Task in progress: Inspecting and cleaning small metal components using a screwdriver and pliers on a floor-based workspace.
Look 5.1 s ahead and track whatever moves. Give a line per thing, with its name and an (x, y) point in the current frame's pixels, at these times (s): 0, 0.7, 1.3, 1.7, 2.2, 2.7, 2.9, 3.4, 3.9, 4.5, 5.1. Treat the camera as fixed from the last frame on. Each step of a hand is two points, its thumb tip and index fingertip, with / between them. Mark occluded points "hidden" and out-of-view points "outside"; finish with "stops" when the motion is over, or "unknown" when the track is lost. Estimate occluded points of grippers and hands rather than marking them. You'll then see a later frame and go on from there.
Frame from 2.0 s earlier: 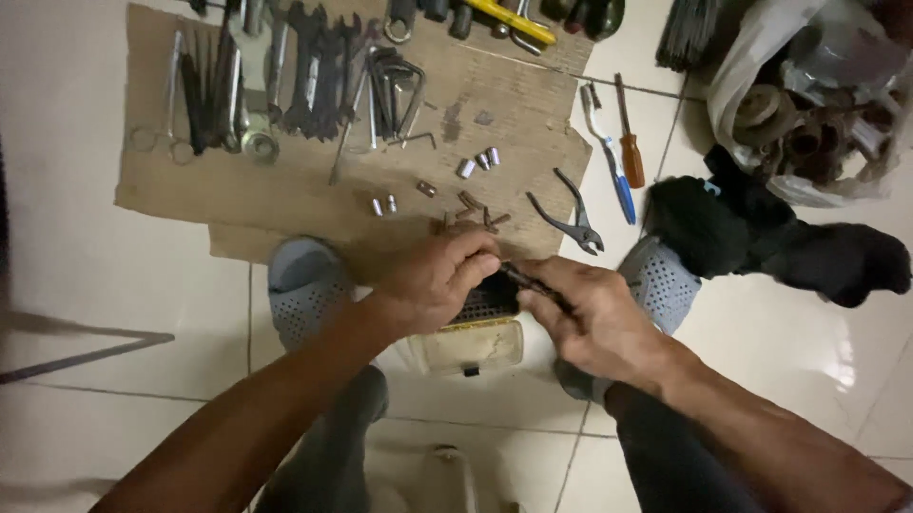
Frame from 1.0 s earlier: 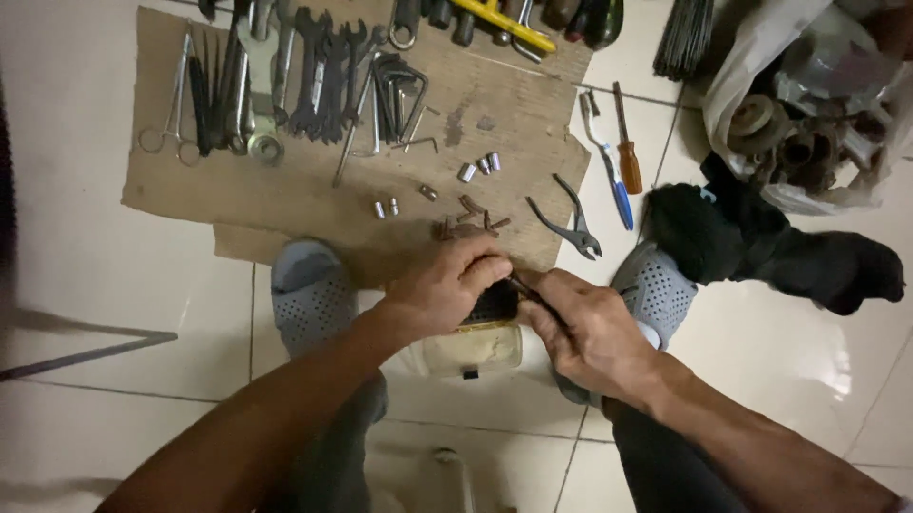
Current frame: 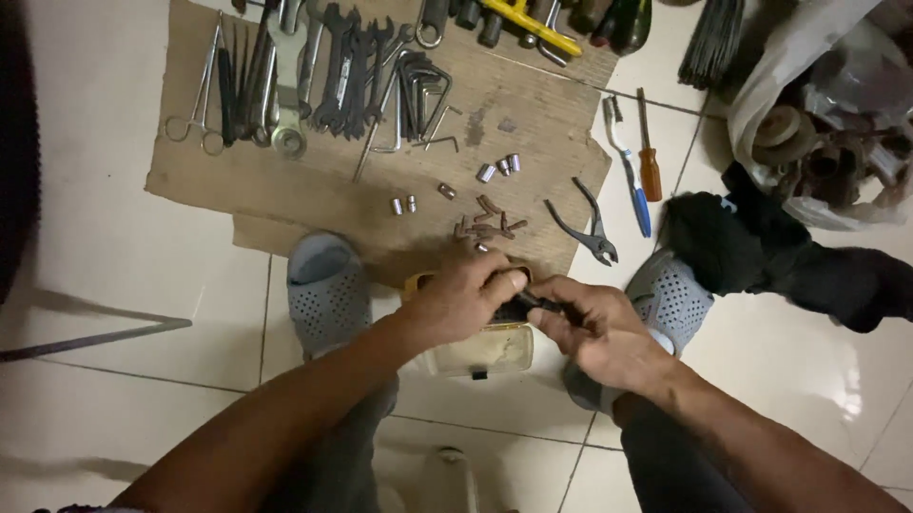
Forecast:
yellow and black bit screwdriver: (556, 308) (565, 282) (567, 308) (566, 306) (564, 293) (573, 272) (573, 272) (572, 272) (566, 274) (566, 292) (567, 295)
small tarnished metal socket: (447, 191) (447, 191) (447, 191) (442, 191) (476, 208) (523, 231) (518, 226) (523, 234) (524, 246) (524, 264) (531, 266)
left hand: (524, 277)/(503, 291) (413, 233)/(404, 223) (431, 232)/(424, 219) (435, 201)/(444, 183) (470, 211)/(482, 182) (507, 216)/(521, 217) (502, 211)/(515, 214) (514, 227)/(523, 211) (513, 249)/(524, 227) (513, 256)/(528, 248) (513, 253)/(537, 246)
right hand: (543, 316)/(527, 301) (553, 290)/(544, 272) (555, 294)/(544, 281) (553, 300)/(545, 285) (555, 289)/(545, 267) (564, 280)/(555, 255) (563, 280)/(553, 255) (560, 280)/(553, 255) (556, 285)/(545, 262) (556, 304)/(537, 284) (557, 296)/(546, 283)

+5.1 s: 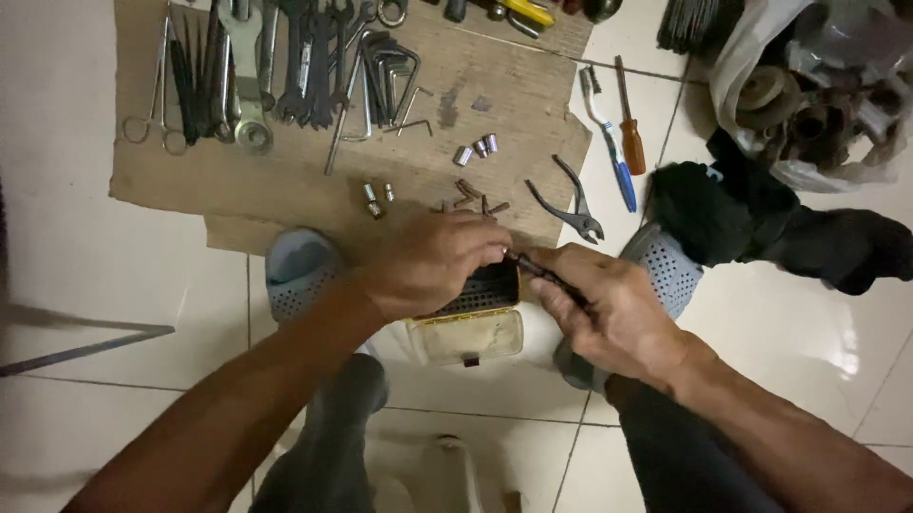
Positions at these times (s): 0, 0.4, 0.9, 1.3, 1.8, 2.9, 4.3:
yellow and black bit screwdriver: (551, 279) (559, 276) (551, 285) (555, 283) (536, 290) (532, 298) (547, 264)
left hand: (493, 238)/(519, 229) (482, 255)/(514, 225) (497, 256)/(513, 241) (494, 258)/(509, 240) (480, 251)/(494, 255) (496, 258)/(478, 277) (493, 223)/(497, 231)
right hand: (540, 281)/(528, 268) (546, 296)/(527, 279) (543, 287)/(531, 280) (539, 290)/(522, 276) (526, 289)/(531, 299) (525, 297)/(537, 316) (536, 276)/(522, 263)

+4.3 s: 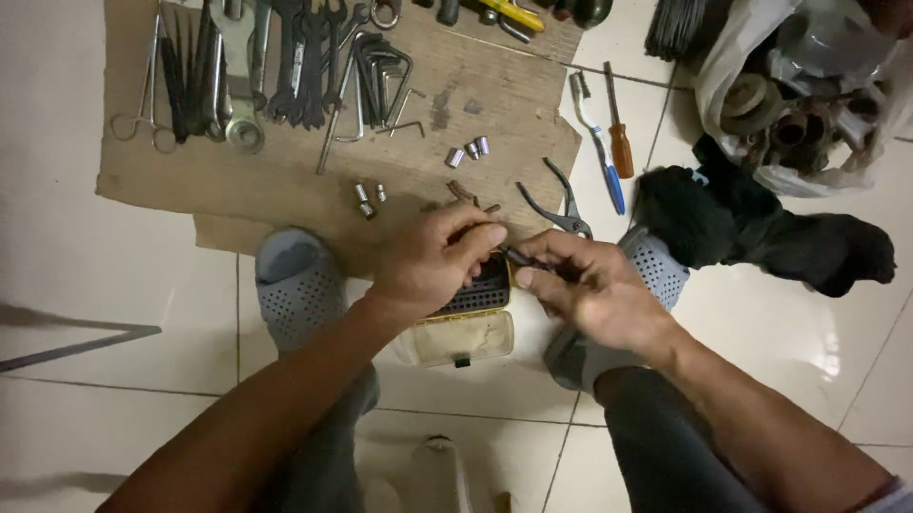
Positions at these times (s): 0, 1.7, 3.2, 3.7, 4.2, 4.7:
yellow and black bit screwdriver: (542, 268) (579, 270) (530, 263) (517, 273) (531, 278) (554, 271)
left hand: (490, 228)/(493, 235) (413, 247)/(429, 236) (495, 244)/(500, 231) (493, 256)/(492, 250) (496, 260)/(495, 254) (425, 226)/(423, 223)
right hand: (532, 280)/(517, 267) (560, 271)/(561, 273) (523, 264)/(519, 244) (519, 280)/(510, 262) (516, 286)/(507, 290) (541, 273)/(534, 272)

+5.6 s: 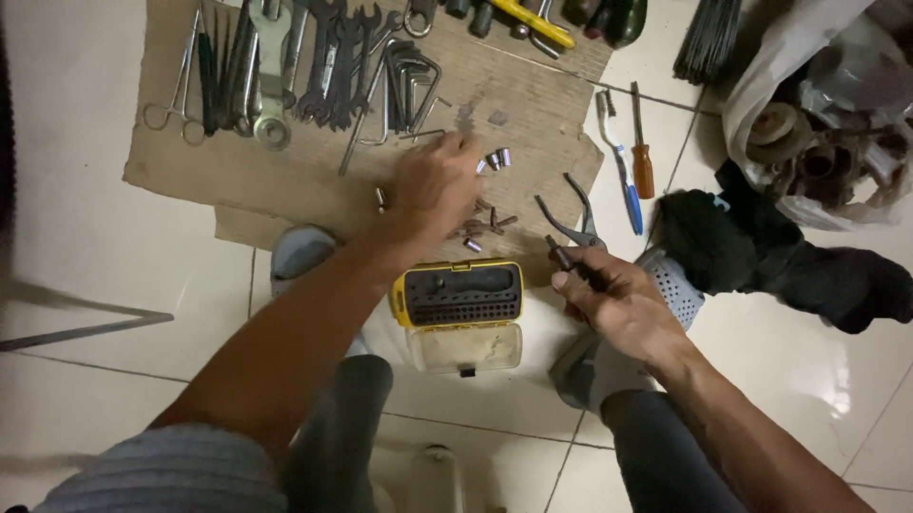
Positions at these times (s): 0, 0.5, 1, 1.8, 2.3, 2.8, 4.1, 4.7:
yellow and black bit screwdriver: (582, 272) (572, 254) (575, 254) (577, 260) (575, 259) (582, 259) (583, 293) (589, 292)
chrome socket: (479, 165) (512, 199) (533, 205) (531, 212) (528, 214) (535, 228) (532, 264) hidden
left hand: (483, 175)/(472, 153) (502, 187)/(514, 171) (522, 204)/(534, 187) (535, 230)/(541, 191) (519, 211)/(528, 192) (518, 217)/(534, 209) (536, 265)/(544, 251) (525, 256)/(538, 248)
right hand: (555, 279)/(552, 263) (560, 265)/(553, 245) (562, 266)/(555, 242) (564, 271)/(558, 246) (566, 265)/(559, 244) (570, 263)/(558, 251) (567, 294)/(548, 282) (568, 294)/(550, 288)

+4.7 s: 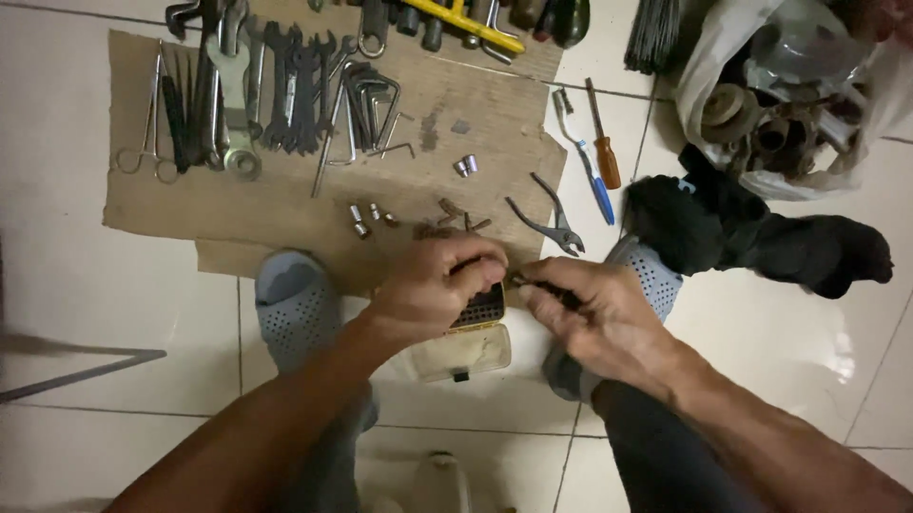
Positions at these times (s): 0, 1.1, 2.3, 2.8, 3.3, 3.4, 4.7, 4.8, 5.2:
yellow and black bit screwdriver: (553, 292) (534, 300) (519, 265) stops
orange-handled screwdriver: (601, 138) (601, 138) (601, 138) (602, 158) (623, 178) (635, 184) (537, 284) (533, 291) (596, 255)
chrome socket: hidden hidden (455, 227) (455, 204) (447, 199) (451, 202) (494, 242) (486, 245) (471, 236)
blue and white toothbrush: (585, 157) (585, 157) (585, 157) (586, 148) (599, 177) (590, 178) stops
left hand: (492, 261)/(507, 252) (494, 269)/(503, 260) (444, 211)/(464, 218) (441, 182)/(472, 193) (430, 175)/(460, 189) (437, 179)/(466, 188) (483, 229)/(500, 226) (479, 229)/(499, 233) (457, 209)/(474, 237)
right hand: (531, 296)/(513, 291) (521, 299)/(519, 295) (543, 227)/(550, 203) (616, 182)/(621, 156) (600, 186)/(618, 175) (618, 185)/(624, 179) (540, 263)/(527, 275) (532, 275)/(518, 264) (574, 249)/(577, 233)

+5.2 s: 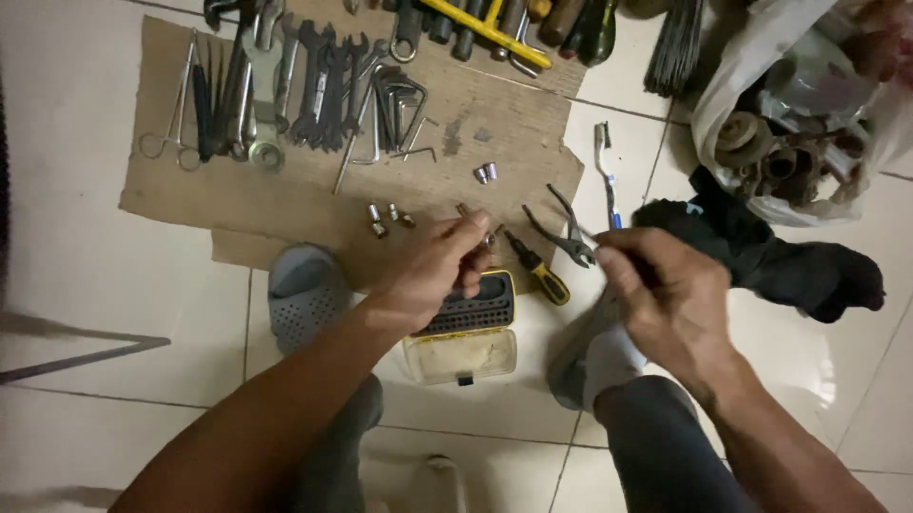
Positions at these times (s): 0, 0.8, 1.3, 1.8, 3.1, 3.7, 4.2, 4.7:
orange-handled screwdriver: (628, 259) (564, 279) (606, 263) (556, 281) (559, 282) (561, 274) (554, 282) (559, 295)
chrome socket: (486, 239) (486, 240) (477, 249) (488, 240) (494, 236) (497, 237) (503, 237) (509, 242)
left hand: (476, 212)/(489, 242) (481, 207)/(477, 241) (478, 215)/(471, 258) (477, 221)/(492, 243) (482, 216)/(500, 222) (483, 223)/(501, 229) (485, 225)/(504, 224) (491, 230)/(510, 227)
right hand: (589, 258)/(592, 243) (545, 278)/(541, 267) (582, 251)/(580, 245) (545, 283)/(538, 278) (544, 282)/(535, 285) (546, 282)/(548, 272) (565, 271)/(538, 268) (562, 279)/(538, 276)

